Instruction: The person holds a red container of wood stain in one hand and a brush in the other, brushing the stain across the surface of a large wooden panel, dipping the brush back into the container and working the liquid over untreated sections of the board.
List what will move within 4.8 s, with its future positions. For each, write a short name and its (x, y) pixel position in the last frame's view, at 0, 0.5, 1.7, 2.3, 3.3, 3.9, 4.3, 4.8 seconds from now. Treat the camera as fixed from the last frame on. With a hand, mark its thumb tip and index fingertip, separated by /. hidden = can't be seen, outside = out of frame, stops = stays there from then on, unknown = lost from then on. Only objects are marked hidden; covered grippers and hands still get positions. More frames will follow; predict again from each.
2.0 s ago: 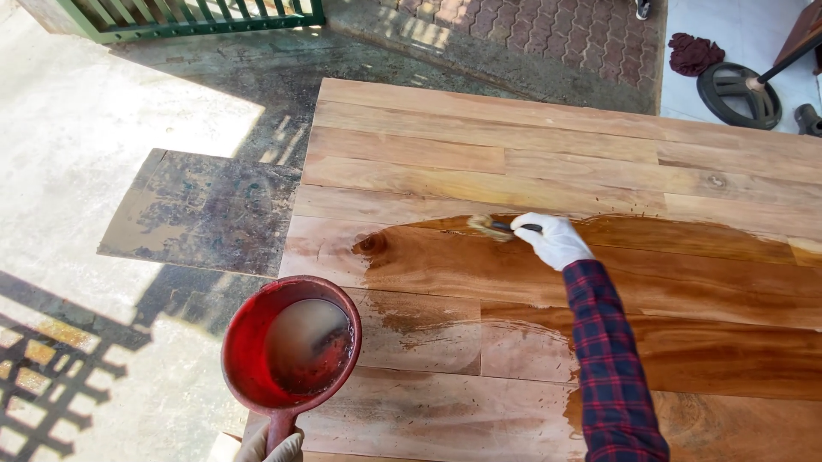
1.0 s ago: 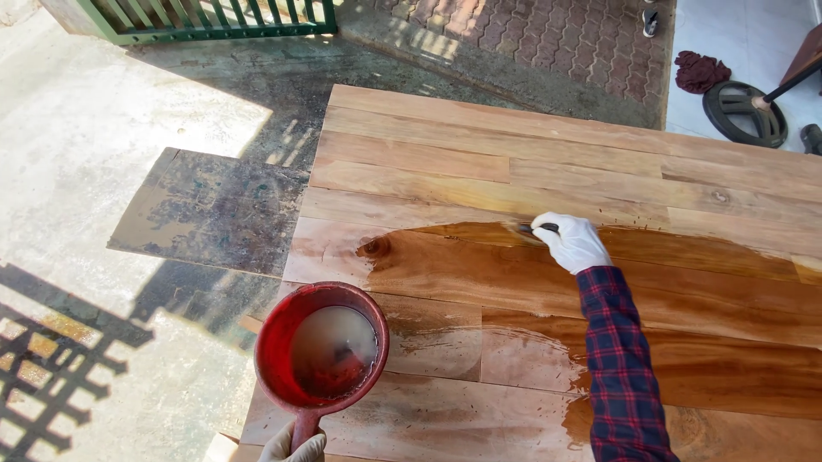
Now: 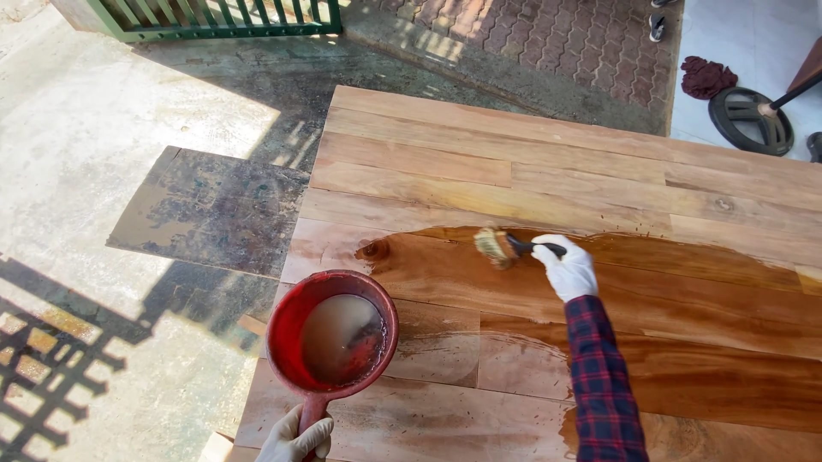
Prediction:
red plastic dipper with handle: (333, 335) (325, 337) (316, 316) (295, 296) (321, 313) (349, 317) stops
black-handled paintbrush: (514, 246) (495, 280) (651, 317) (456, 332) (600, 342) (549, 339) (609, 343) (568, 344)
left hand: (330, 419)/(328, 420) (321, 421)/(319, 419) (285, 396)/(283, 394) (264, 382)/(268, 374) (290, 397)/(291, 393) (318, 395)/(313, 397) stops
right hand: (536, 251)/(535, 242) (474, 301)/(472, 298) (644, 326)/(651, 323) (495, 331)/(495, 328) (619, 371)/(619, 360) (557, 366)/(557, 356) (637, 369)/(639, 357) (593, 368)/(590, 353)

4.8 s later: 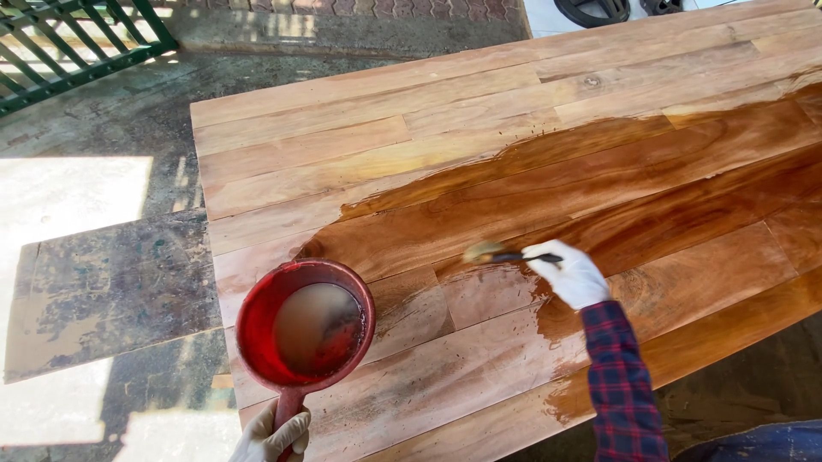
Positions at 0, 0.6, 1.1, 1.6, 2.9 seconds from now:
red plastic dipper with handle: (306, 326) (318, 322) (275, 334) (290, 326) (386, 309)
black-handled paintbrush: (505, 257) (551, 237) (380, 295) (506, 261) (447, 316)
left hand: (306, 409)/(304, 413) (317, 406)/(314, 410) (282, 414)/(280, 419) (277, 408)/(282, 403) (378, 386)/(375, 389)
right hand: (531, 267)/(525, 256) (557, 248)/(557, 239) (404, 280)/(402, 275) (561, 264)/(562, 260) (512, 327)/(505, 316)

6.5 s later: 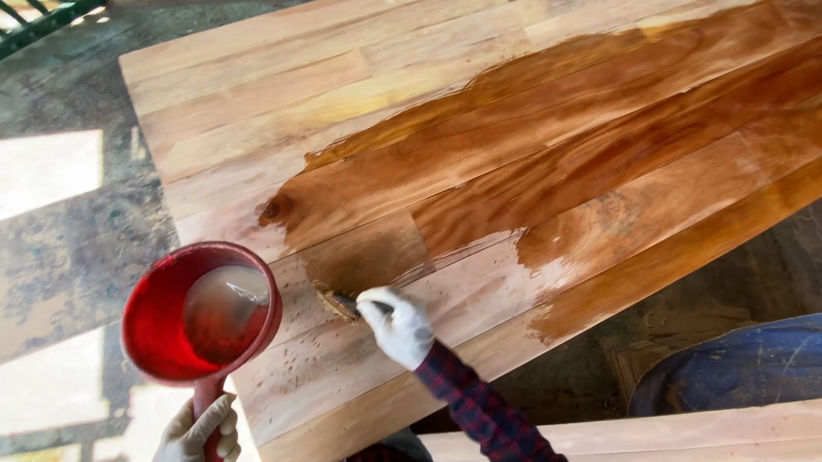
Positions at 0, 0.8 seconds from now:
black-handled paintbrush: (347, 305) (376, 335)
left hand: (224, 400)/(229, 394) (204, 393)/(215, 390)
right hand: (370, 301)/(367, 295) (377, 365)/(381, 360)

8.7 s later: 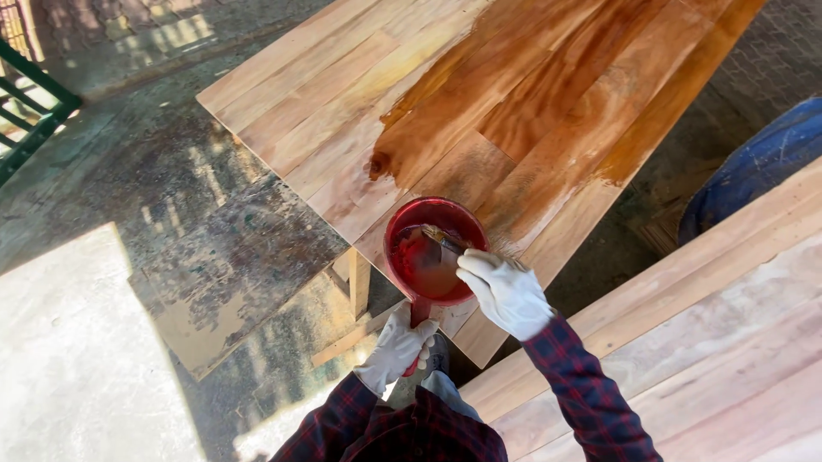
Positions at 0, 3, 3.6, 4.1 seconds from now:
red plastic dipper with handle: (434, 253) hidden (379, 259) (340, 294)
black-handled paintbrush: (448, 241) (604, 205) (568, 278) (599, 204)
right hand: (463, 277)/(461, 265) (592, 229)/(597, 221) (587, 298)/(584, 286) (570, 227)/(578, 224)

